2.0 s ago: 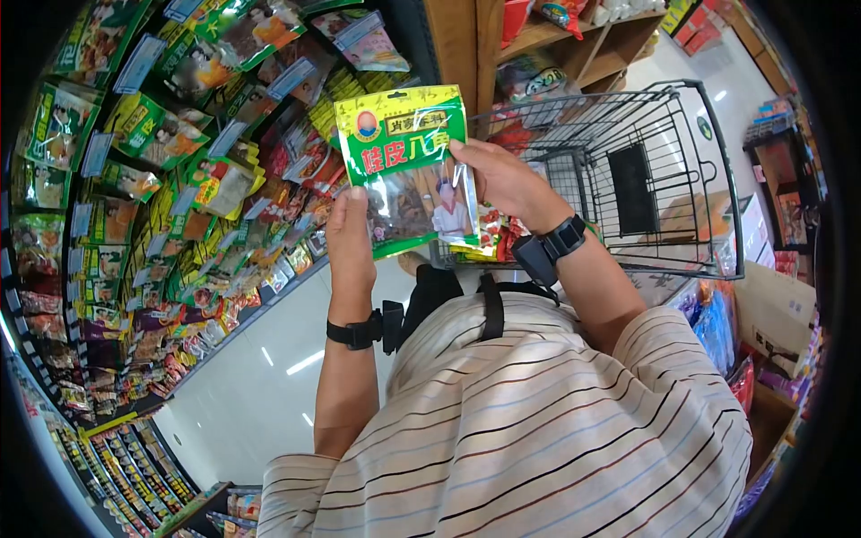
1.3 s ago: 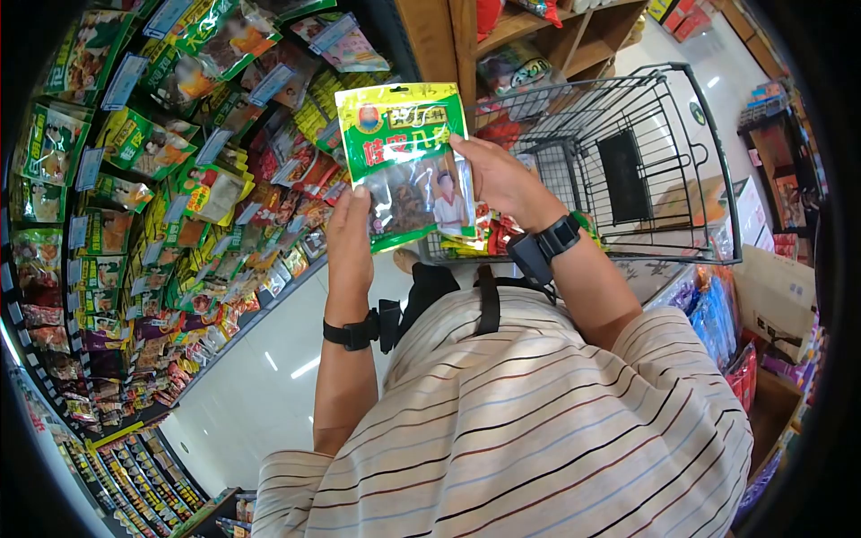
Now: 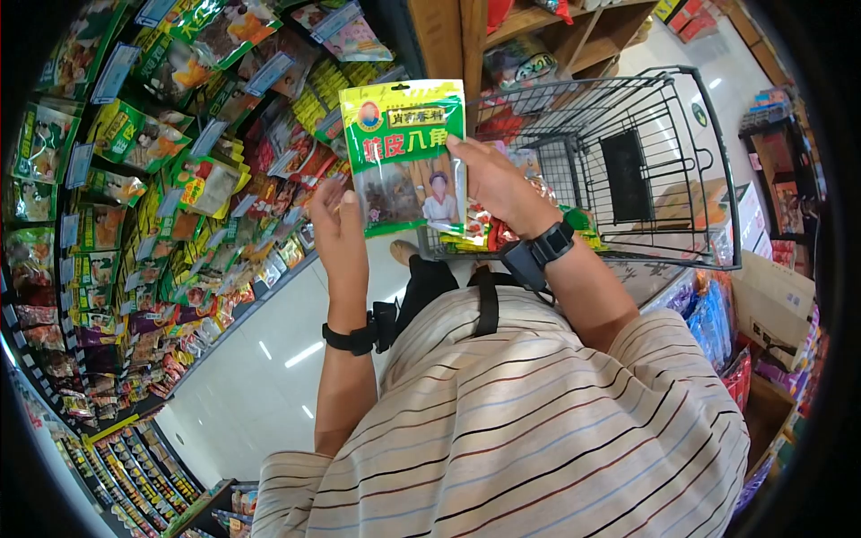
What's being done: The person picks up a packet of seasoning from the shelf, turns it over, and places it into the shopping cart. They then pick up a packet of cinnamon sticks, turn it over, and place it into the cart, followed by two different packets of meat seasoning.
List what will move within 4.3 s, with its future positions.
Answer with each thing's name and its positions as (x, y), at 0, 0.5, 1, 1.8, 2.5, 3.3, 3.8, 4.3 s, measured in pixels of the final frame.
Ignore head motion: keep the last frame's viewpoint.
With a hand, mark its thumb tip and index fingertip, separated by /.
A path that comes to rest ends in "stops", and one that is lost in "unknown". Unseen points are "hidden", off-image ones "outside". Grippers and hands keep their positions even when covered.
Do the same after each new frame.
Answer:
green and yellow cinnamon and star anise packet: (406, 156) (364, 148) (377, 168) (384, 145) (415, 130) (342, 181) (346, 159) (340, 142)
left hand: (351, 194)/(343, 182) (372, 182)/(366, 170) (348, 191)/(357, 176) (350, 195)/(363, 189) (352, 198)/(357, 191) (328, 184)/(338, 181) (327, 153)/(334, 158) (323, 135)/(330, 134)
right hand: (453, 138)/(432, 148) (423, 151)/(399, 161) (422, 161)/(408, 161) (429, 143)/(413, 142) (442, 132)/(432, 131) (376, 183)/(368, 165) (358, 126)/(362, 121) (358, 109)/(356, 104)

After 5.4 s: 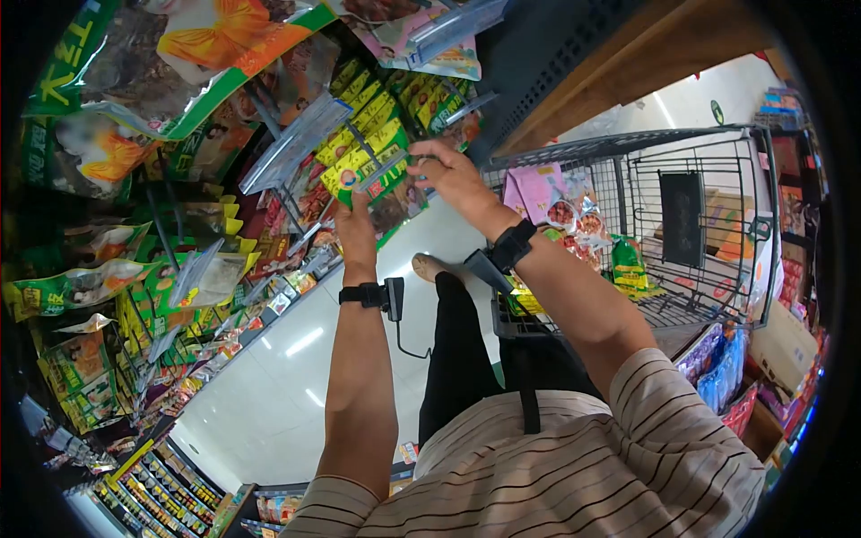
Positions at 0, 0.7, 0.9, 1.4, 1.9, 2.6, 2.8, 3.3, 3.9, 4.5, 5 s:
green and yellow cinnamon and star anise packet: (378, 182) (398, 170) stops
pink braised pork seasoning packet: hidden hidden hidden hidden (593, 220) (633, 406) (606, 410) (585, 415) (588, 400) (585, 397) (576, 410)
left hand: (364, 191)/(364, 186) (395, 255)/(384, 247) (405, 282)/(396, 276) (418, 296)/(407, 289) (441, 317)/(430, 306) (539, 406)/(548, 365) (506, 430)/(506, 388) (499, 476)/(504, 434) (517, 448)/(525, 416) (517, 440)/(525, 413) (518, 436)/(526, 401)
right hand: (419, 161)/(409, 153) (539, 207)/(531, 212) (547, 219)/(549, 215) (539, 234)/(542, 226) (576, 236)/(577, 231) (723, 378)/(712, 386) (746, 359)/(691, 353) (642, 402)/(614, 382) (652, 375)/(628, 365) (651, 378)/(628, 361) (639, 401)/(608, 381)

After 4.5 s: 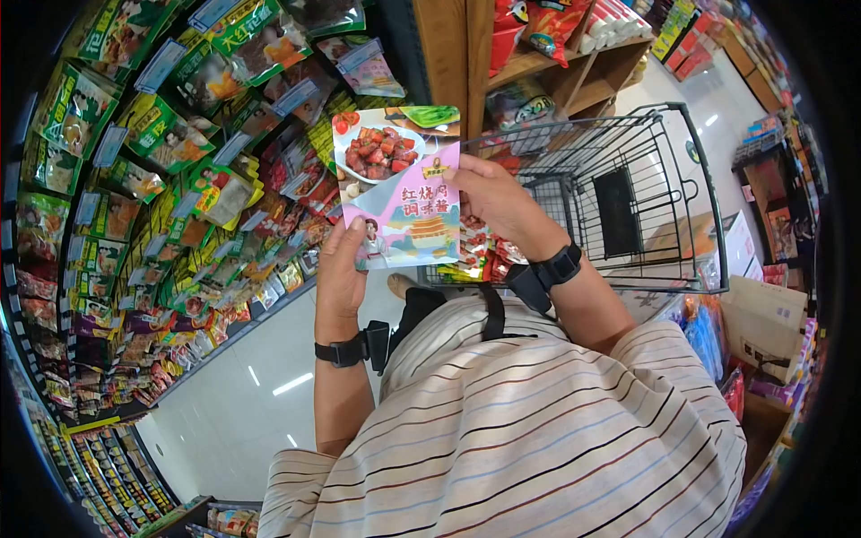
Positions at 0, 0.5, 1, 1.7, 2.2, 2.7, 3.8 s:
pink braised pork seasoning packet: (398, 187) (399, 205) (405, 203) (407, 196) (400, 199) (397, 209) (374, 190)
left hand: (357, 220)/(366, 207) (359, 219)/(370, 205) (359, 216)/(374, 206) (365, 205)/(384, 194) (359, 206)/(379, 196) (357, 214)/(377, 203) (336, 197)/(358, 186)
right hand: (446, 173)/(430, 170) (436, 185)/(422, 188) (442, 182)/(427, 188) (442, 182)/(427, 184) (436, 183)/(421, 183) (429, 190)/(418, 188) (415, 174)/(406, 176)

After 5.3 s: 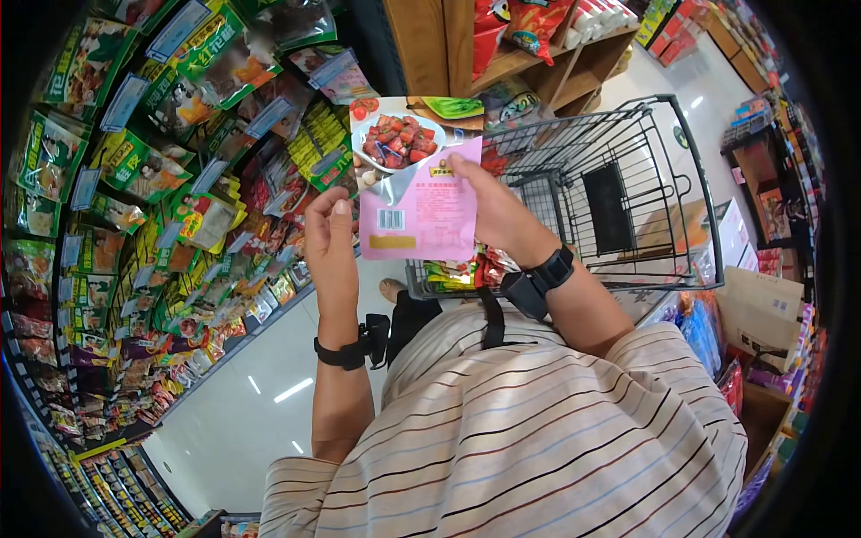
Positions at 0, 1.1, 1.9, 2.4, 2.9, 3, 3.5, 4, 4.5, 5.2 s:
pink braised pork seasoning packet: (417, 178) (390, 180) (400, 156) (408, 181) (377, 173) (362, 164) (343, 116) (347, 101) (344, 99) (336, 72)
left hand: (338, 203)/(346, 193) (360, 211)/(370, 200) (416, 217)/(403, 189) (366, 195)/(356, 179) (345, 164)/(353, 156) (334, 155)/(343, 150) (318, 108)/(328, 106) (317, 91)/(324, 98) (309, 88)/(322, 93) (316, 103)/(308, 101)
right hand: (454, 156)/(425, 165) (459, 151)/(438, 160) (414, 183)/(399, 170) (438, 173)/(424, 179) (407, 150)/(400, 150) (407, 138)/(404, 129) (392, 120)/(389, 118) (408, 136)/(402, 131) (412, 141)/(407, 138) (491, 159)/(487, 158)

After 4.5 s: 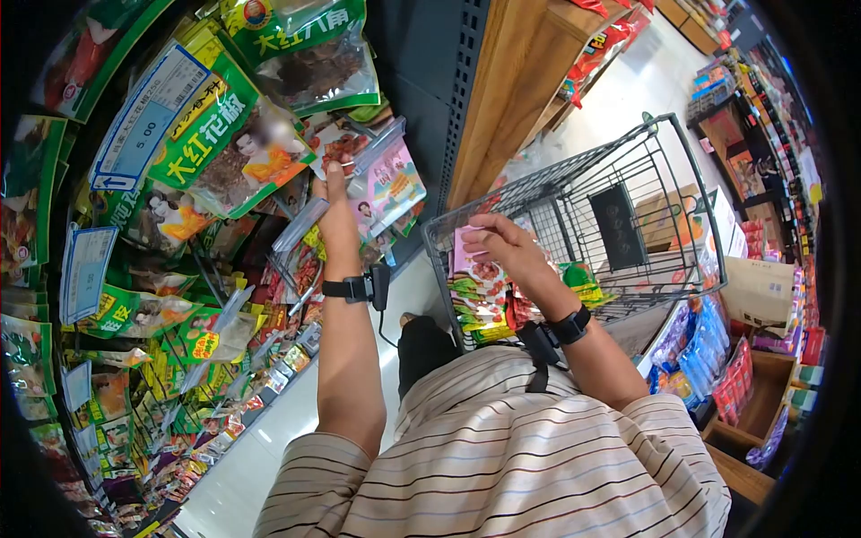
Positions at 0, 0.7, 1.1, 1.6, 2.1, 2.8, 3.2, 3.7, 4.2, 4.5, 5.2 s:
pink braised pork seasoning packet: (373, 172) (349, 133) stops
pink braised pork seasoning packet: hidden hidden hidden hidden (497, 286) (548, 286) (558, 294) (538, 312) (550, 319) (552, 326) (532, 326)
left hand: (333, 166)/(343, 167) (338, 180)/(320, 174) (396, 314)/(385, 307) (407, 352)/(396, 347) (418, 352)/(411, 349) (512, 326)/(481, 279) (525, 303)/(520, 286) (490, 320)/(495, 292) (485, 350)/(498, 308) (503, 358)/(514, 325) (525, 368)/(517, 351)
right hand: (485, 234)/(471, 225) (547, 230)/(537, 225) (522, 261)/(515, 264) (498, 279)/(492, 285) (495, 276)/(493, 283) (576, 276)/(552, 273) (638, 275)/(608, 257) (592, 301)/(562, 297) (595, 303)/(569, 299) (600, 308)/(571, 303) (589, 313)/(563, 308)

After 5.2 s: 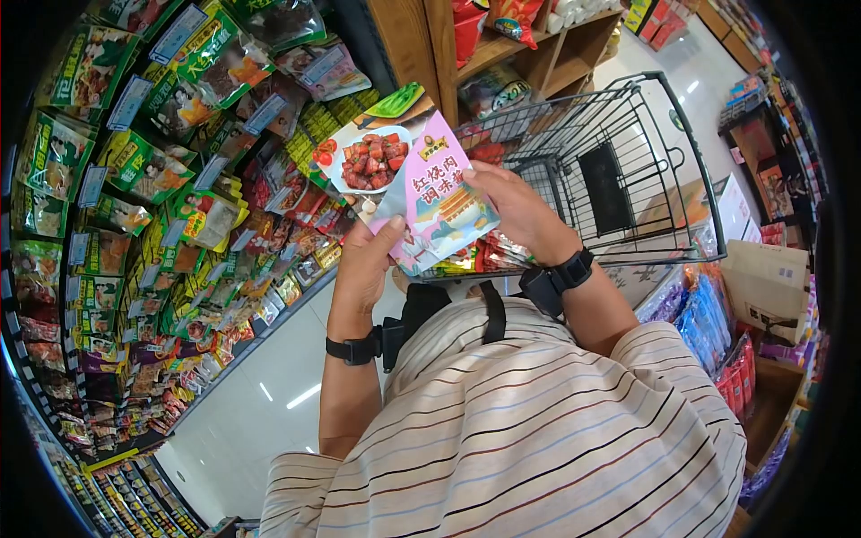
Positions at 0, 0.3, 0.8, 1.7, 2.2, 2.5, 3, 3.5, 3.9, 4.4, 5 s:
pink braised pork seasoning packet: (405, 178) (404, 180) (402, 180) (376, 189) (361, 191) (361, 190) (410, 173) (432, 162) (434, 160) (430, 163) (393, 185)
left hand: (396, 219)/(399, 210) (394, 221)/(398, 210) (391, 217)/(399, 212) (363, 226)/(368, 211) (349, 227)/(357, 214) (351, 224)/(358, 215) (400, 221)/(409, 203) (368, 206)/(388, 200) (374, 202)/(392, 197) (395, 203)/(412, 198) (406, 207)/(408, 189)
right hand: (468, 173)/(448, 172) (464, 180)/(443, 175) (462, 180)/(442, 174) (461, 184)/(439, 179) (452, 173)/(431, 164) (421, 183)/(406, 175) (421, 217)/(404, 194) (445, 209)/(428, 173) (448, 196)/(431, 177) (449, 191)/(428, 183) (403, 183)/(401, 156)

